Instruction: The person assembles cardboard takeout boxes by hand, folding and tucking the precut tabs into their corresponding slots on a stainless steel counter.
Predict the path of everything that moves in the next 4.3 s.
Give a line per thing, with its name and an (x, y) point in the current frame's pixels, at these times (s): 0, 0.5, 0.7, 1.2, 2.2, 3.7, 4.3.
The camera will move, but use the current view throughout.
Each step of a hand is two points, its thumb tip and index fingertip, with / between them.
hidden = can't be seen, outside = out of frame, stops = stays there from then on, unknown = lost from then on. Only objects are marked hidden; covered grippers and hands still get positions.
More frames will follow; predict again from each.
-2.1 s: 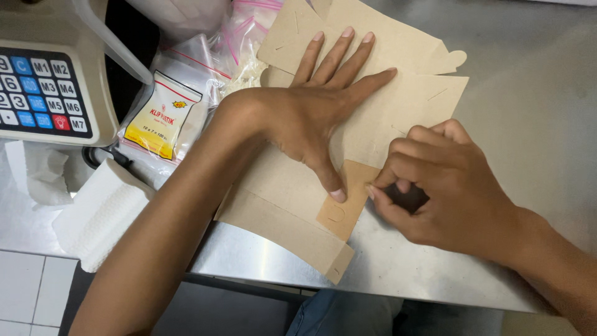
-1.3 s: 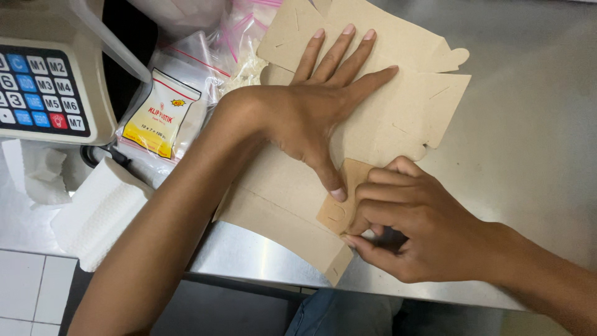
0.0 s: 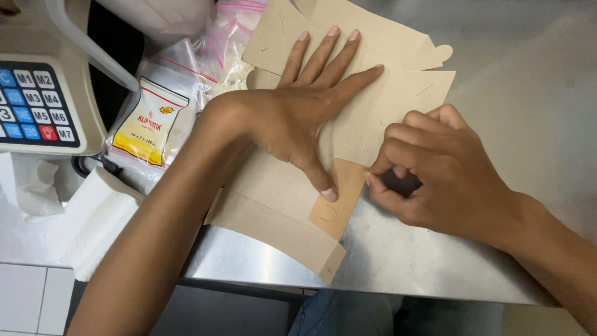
brown cardboard takeout box blank: (326, 130) (326, 130) (326, 131) (387, 148) (414, 148) (409, 148) (409, 147)
left hand: (328, 207)/(383, 65) (327, 206)/(382, 66) (326, 207)/(382, 67) (426, 107)/(417, 29) (346, 173)/(374, 52) (335, 231)/(403, 80) (343, 159)/(395, 63)
right hand: (365, 174)/(390, 179) (342, 224)/(363, 222) (335, 240)/(343, 229) (404, 182)/(396, 188) (366, 180)/(377, 186) stops

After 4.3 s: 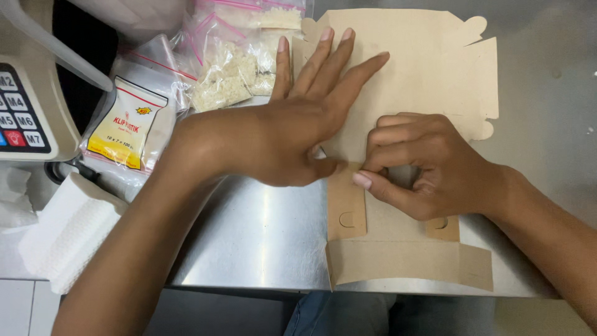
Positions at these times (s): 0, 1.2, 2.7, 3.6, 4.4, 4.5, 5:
left hand: (332, 158)/(381, 58) (333, 206)/(374, 67) (331, 163)/(356, 49) (326, 201)/(359, 56) (338, 182)/(361, 53) (335, 187)/(367, 58) (331, 206)/(380, 69)

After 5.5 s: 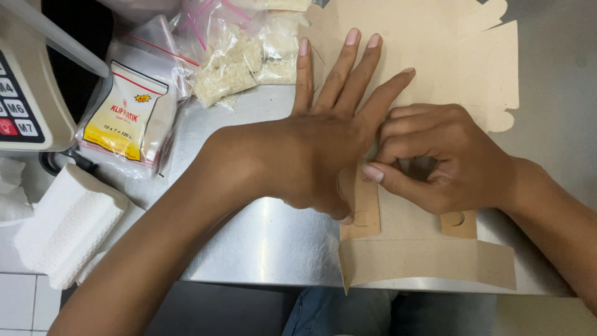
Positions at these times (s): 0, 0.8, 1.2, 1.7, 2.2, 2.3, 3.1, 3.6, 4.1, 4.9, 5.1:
brown cardboard takeout box blank: (412, 138) (415, 143) (424, 142) (548, 33) outside outside (366, 136) (364, 157) (364, 156) (310, 153) (310, 153)
left hand: (340, 220)/(408, 73) (347, 249)/(413, 97) (340, 191)/(360, 170) (436, 10)/outside outside outside (386, 37)/outside (415, 150)/(416, 66) (412, 154)/(458, 101) (378, 132)/(390, 127) (383, 131)/(396, 114)
right hand: (365, 167)/(391, 180) (500, 88)/(476, 132) (477, 159)/(447, 166) outside outside outside (441, 100)/(464, 119) (483, 92)/(464, 130) (445, 102)/(437, 107) (440, 98)/(441, 102) (439, 96)/(441, 101)

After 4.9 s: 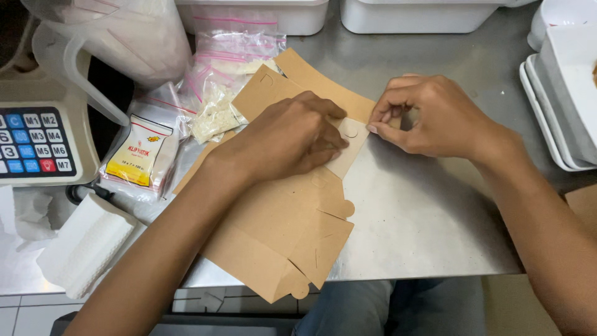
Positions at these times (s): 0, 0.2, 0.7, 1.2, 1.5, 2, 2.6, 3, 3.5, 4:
left hand: (332, 153)/(342, 149) (335, 151)/(345, 139) (333, 151)/(346, 144) (328, 142)/(350, 145) (324, 140)/(345, 149) (328, 140)/(352, 138) (325, 137)/(350, 141) (325, 137)/(341, 149) (271, 81)/(254, 70) (288, 99)/(297, 91)
right hand: (374, 125)/(375, 128) (374, 124)/(375, 128) (370, 131)/(381, 136) (357, 153)/(366, 157) (352, 171)/(358, 176) (374, 126)/(382, 134) (357, 152)/(367, 155) (349, 168)/(360, 170) (395, 73)/(392, 79) (389, 81)/(387, 93)

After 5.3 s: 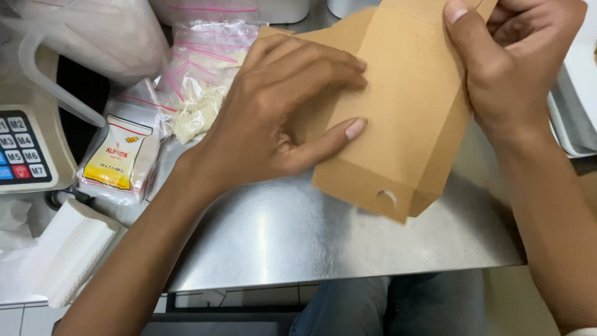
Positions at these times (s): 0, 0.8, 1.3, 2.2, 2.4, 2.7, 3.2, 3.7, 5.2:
brown cardboard takeout box blank: (368, 93) (355, 101) (314, 143) (296, 156) (297, 156) (296, 157) (283, 162) stops
left hand: (363, 124)/(359, 90) (282, 193)/(352, 83) (356, 132)/(331, 106) (351, 190)/(342, 109) (347, 187)/(342, 102) (343, 196)/(334, 89) (331, 203)/(324, 88) stops
right hand: (451, 0)/(484, 47) (486, 5)/(486, 24) (383, 112)/(396, 119) (356, 158)/(372, 206) (356, 180)/(368, 203) (355, 157)/(363, 158) (344, 156)/(360, 163) (351, 181)/(369, 189) (344, 156)/(362, 164)

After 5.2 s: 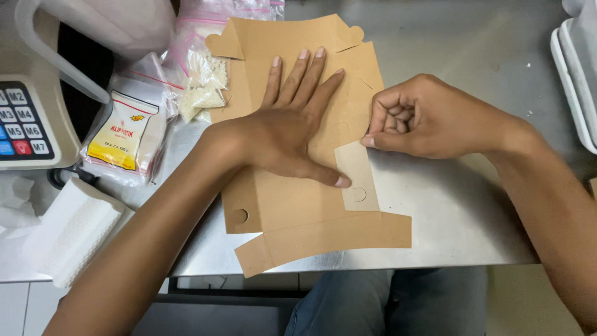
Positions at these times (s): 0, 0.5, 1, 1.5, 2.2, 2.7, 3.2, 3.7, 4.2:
right hand: (362, 142)/(380, 151) (364, 154)/(383, 163) (369, 184)/(392, 184) (374, 202)/(390, 204) (356, 141)/(370, 145) (361, 144)/(379, 147) (365, 164)/(388, 171) (372, 199)/(400, 198) (362, 179)/(366, 186)

